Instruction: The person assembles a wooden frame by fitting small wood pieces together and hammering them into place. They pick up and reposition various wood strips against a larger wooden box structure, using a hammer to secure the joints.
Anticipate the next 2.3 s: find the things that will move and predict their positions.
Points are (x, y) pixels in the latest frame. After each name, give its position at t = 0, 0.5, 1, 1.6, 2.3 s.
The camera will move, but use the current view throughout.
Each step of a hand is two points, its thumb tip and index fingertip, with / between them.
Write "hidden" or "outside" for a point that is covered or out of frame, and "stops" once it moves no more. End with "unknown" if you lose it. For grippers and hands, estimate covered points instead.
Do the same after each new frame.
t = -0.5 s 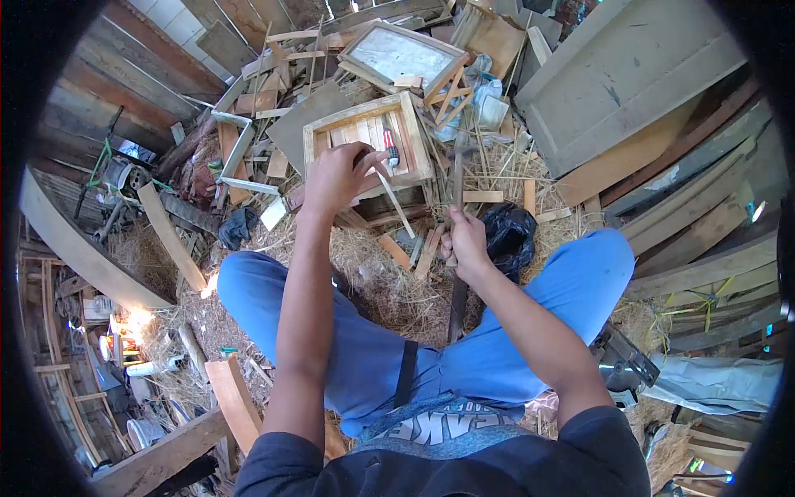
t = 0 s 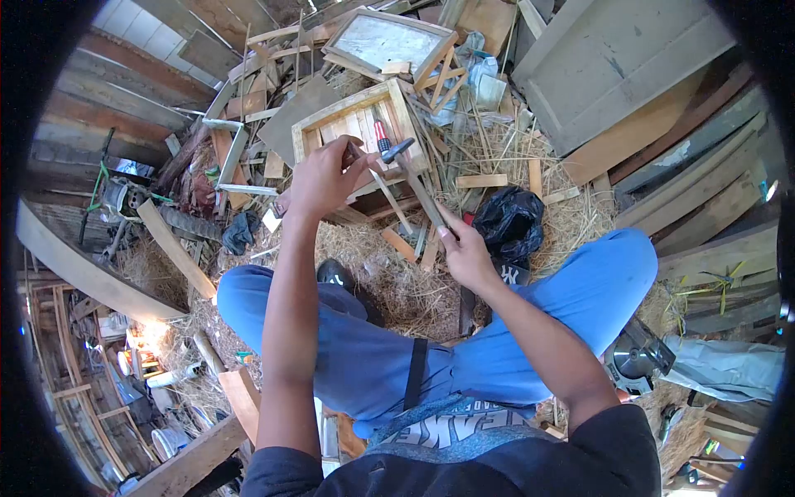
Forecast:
wooden-handled hammer: (421, 194) (413, 179) (470, 110) (466, 116) (520, 119)
partly assembled frame of wood strips: (376, 184) (372, 177) (352, 113) (383, 150) (389, 131)
left hand: (372, 158)/(352, 155) (366, 157)/(354, 144) (307, 140)/(294, 117) (357, 154)/(343, 138) (361, 141)/(358, 117)
right hand: (441, 226)/(440, 202) (424, 207)/(428, 205) (472, 149)/(464, 159) (481, 167)/(474, 162) (530, 183)/(535, 145)

